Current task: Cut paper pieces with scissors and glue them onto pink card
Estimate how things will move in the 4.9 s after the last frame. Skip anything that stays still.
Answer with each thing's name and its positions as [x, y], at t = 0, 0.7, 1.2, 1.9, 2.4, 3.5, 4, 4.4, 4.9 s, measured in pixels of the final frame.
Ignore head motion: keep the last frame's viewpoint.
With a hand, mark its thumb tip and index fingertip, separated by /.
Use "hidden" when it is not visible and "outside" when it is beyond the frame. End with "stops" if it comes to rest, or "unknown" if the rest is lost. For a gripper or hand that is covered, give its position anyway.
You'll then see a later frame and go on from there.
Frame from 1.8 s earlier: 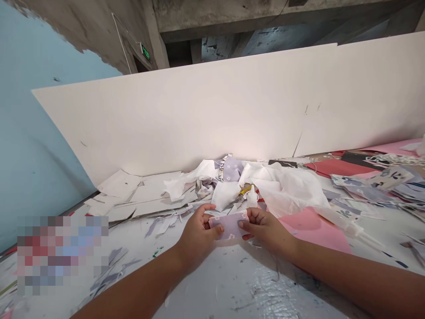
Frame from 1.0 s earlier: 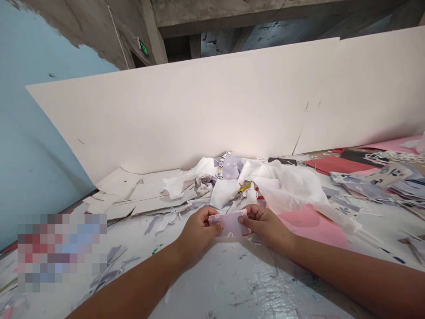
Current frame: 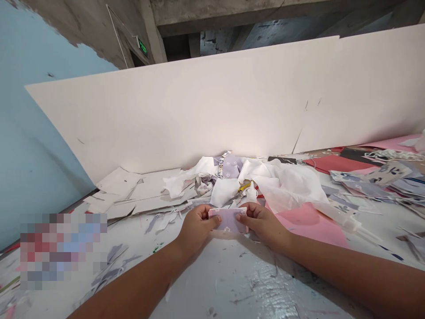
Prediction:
small lilac patterned paper on pink card: [228, 221] [230, 221] [229, 220] [229, 221] [228, 218] [215, 205] stops
scissors with red and yellow handles: [244, 188] [244, 188] [244, 188] [244, 188] [244, 188] hidden [252, 173] [251, 141] [261, 119]
left hand: [221, 217]/[216, 219] [221, 215]/[218, 219] [222, 216]/[219, 219] [222, 219]/[221, 219] [221, 215]/[220, 215] [208, 206]/[208, 204] stops
right hand: [236, 214]/[239, 216] [236, 214]/[239, 215] [235, 215]/[242, 218] [236, 218]/[240, 218] [244, 208]/[246, 210] unknown

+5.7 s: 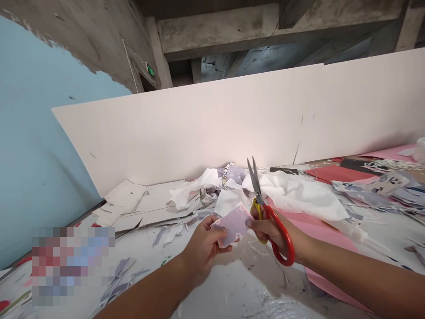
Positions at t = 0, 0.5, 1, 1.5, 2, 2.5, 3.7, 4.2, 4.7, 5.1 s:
small lilac patterned paper on pink card: [233, 224] [229, 252] [214, 225] [213, 225] [215, 228] [216, 229] [218, 233] stops
scissors with red and yellow handles: [261, 204] [243, 219] [248, 212] [255, 214] [254, 218] [254, 219] [257, 222] stops
left hand: [228, 229]/[222, 226] [237, 245]/[238, 240] [217, 217]/[217, 218] [214, 217]/[216, 218] [217, 219]/[220, 217] [219, 220]/[220, 220] [220, 224]/[221, 227] [217, 217]/[219, 223] [216, 214]/[215, 225] [216, 214]/[214, 224]
right hand: [247, 222]/[258, 223] [242, 238]/[243, 229] [245, 233]/[253, 227] [255, 234]/[266, 226] [258, 242]/[265, 232] [257, 241]/[266, 234] [260, 233]/[273, 237] [258, 234]/[272, 237] stops

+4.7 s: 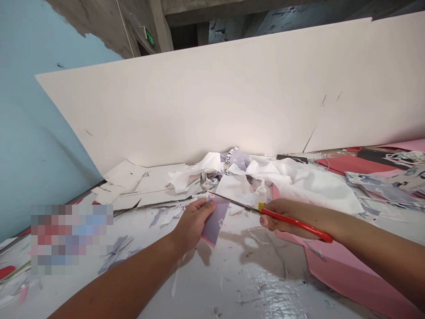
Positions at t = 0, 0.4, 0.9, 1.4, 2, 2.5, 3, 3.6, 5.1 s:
small lilac patterned paper on pink card: [215, 219] [214, 220] [214, 220] [217, 224] [220, 228] [219, 229] [219, 228] [221, 229] [230, 216]
left hand: [215, 201]/[214, 211] [215, 200]/[213, 211] [215, 201]/[213, 210] [219, 206]/[219, 215] [222, 209]/[219, 219] [222, 209]/[221, 217] [221, 209]/[220, 217] [224, 209]/[224, 220] [241, 231]/[243, 233]
right hand: [260, 226]/[278, 226] [259, 226]/[279, 228] [258, 225]/[277, 231] [260, 226]/[280, 232] [257, 226]/[276, 233] [255, 226]/[270, 236] [258, 230]/[272, 239] [249, 211]/[268, 231] [245, 221]/[250, 219]

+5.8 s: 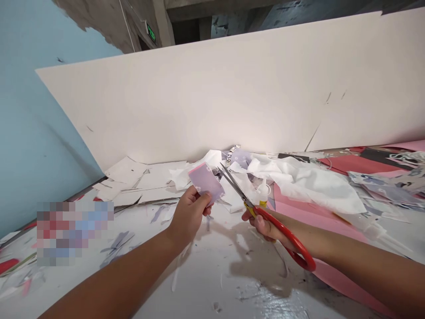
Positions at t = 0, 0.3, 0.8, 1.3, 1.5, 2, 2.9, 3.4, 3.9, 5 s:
small lilac patterned paper on pink card: [207, 183] [200, 180] [208, 184] [208, 184] [208, 184] [207, 184] [206, 187] [210, 189] [209, 188] [215, 194]
left hand: [209, 193]/[207, 197] [204, 188]/[202, 194] [212, 191]/[211, 197] [212, 191]/[212, 198] [212, 191]/[211, 197] [211, 190]/[210, 198] [205, 187]/[206, 200] [211, 192]/[212, 205] [210, 190]/[212, 203] [217, 196]/[218, 210]
right hand: [251, 217]/[249, 226] [256, 210]/[252, 229] [255, 208]/[250, 230] unknown

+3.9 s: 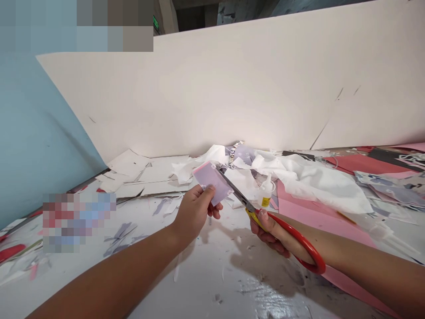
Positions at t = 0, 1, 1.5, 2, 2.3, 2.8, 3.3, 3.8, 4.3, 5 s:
small lilac patterned paper on pink card: [212, 183] [219, 189] [220, 190] [223, 192] [224, 195] [224, 195] [223, 195] [222, 194] [225, 195] [242, 215]
scissors with red and yellow handles: [255, 211] [256, 211] [257, 211] [257, 211] [257, 211] [257, 211] [257, 210] [256, 211] [260, 200] [277, 185]
left hand: [214, 185]/[215, 198] [220, 191]/[221, 205] [221, 192]/[222, 207] [224, 194]/[225, 210] [226, 197]/[227, 213] [228, 198]/[228, 214] [227, 197]/[228, 215] [226, 196]/[228, 214] [227, 199]/[228, 215] [232, 214]/[230, 220]

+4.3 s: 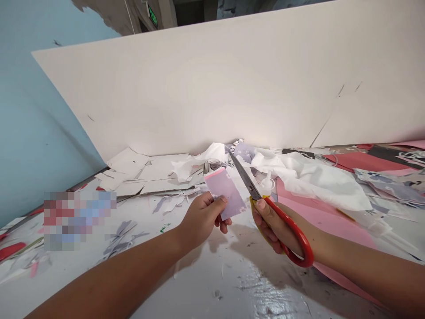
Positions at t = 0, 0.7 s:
small lilac patterned paper on pink card: [224, 193] [241, 213]
scissors with red and yellow handles: [260, 198] [277, 183]
left hand: [227, 197]/[228, 213] [232, 212]/[230, 218]
right hand: [256, 200]/[261, 226] [254, 202]/[266, 203]

